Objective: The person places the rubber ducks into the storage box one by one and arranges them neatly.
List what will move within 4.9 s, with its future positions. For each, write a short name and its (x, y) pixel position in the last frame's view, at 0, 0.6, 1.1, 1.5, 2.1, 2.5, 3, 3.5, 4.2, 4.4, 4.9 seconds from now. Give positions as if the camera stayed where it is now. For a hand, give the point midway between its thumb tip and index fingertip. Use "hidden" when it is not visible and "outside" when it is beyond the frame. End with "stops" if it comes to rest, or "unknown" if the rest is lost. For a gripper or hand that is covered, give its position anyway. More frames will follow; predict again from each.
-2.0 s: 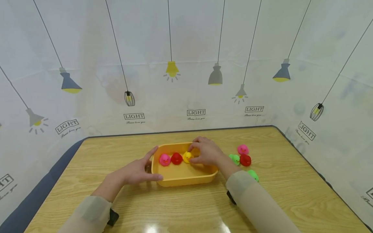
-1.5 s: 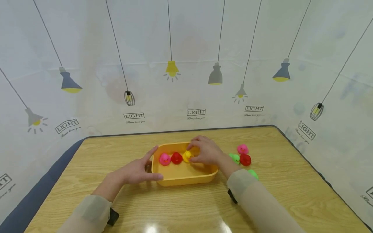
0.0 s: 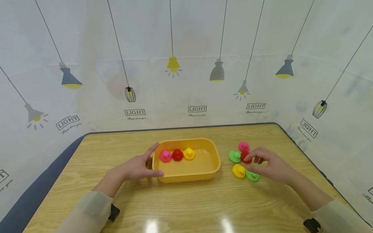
green rubber duck: (252, 175) (252, 175) (252, 173) (252, 173) (240, 156) (221, 147) (203, 146) (199, 148) (201, 152) stops
right hand: (244, 162) (252, 170) (250, 171) (251, 171) (239, 156) (221, 147) (203, 144) (200, 145) (201, 150) stops

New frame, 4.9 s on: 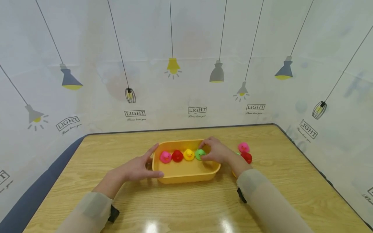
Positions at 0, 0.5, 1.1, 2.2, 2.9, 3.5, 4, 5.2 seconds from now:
right hand: (200, 152) (200, 152) (200, 152) (206, 145) (236, 150) (255, 157) (253, 156) (246, 157)

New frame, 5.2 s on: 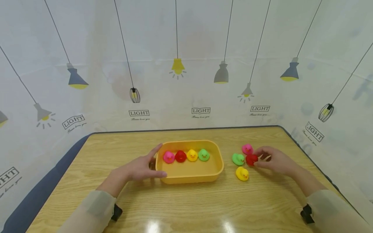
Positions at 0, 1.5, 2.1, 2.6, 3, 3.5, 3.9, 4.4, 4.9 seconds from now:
red rubber duck: (252, 159) (205, 155) (187, 159) (177, 162) (172, 164) (170, 165) stops
right hand: (250, 158) (207, 155) (189, 157) (179, 160) (174, 161) (172, 163) (172, 164) stops

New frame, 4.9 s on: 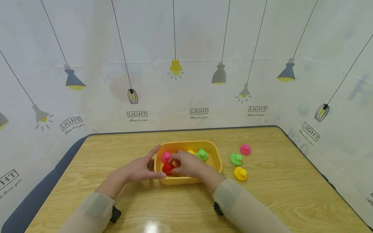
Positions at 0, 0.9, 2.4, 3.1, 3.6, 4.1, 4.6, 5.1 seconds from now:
right hand: (171, 167) (170, 167) (170, 165) (193, 161) (226, 160) (244, 165) (246, 168) (241, 170)

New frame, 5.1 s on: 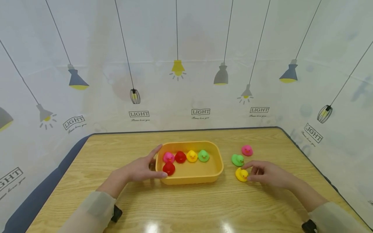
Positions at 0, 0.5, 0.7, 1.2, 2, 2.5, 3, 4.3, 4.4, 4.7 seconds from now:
yellow rubber duck: (242, 175) (242, 174) (242, 174) (241, 174) (226, 160) (211, 158) (196, 160) (184, 166) stops
right hand: (242, 171) (241, 172) (240, 172) (240, 172) (225, 160) (211, 158) (196, 158) (184, 164) stops

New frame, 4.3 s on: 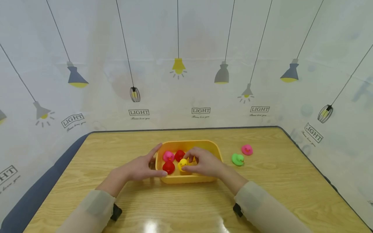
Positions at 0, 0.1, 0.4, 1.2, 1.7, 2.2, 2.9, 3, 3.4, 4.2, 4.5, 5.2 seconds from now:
right hand: (184, 163) (184, 163) (184, 165) (185, 166) (185, 165) (185, 165) (184, 163) (184, 161) (189, 155) (239, 158) (250, 159) (249, 148)

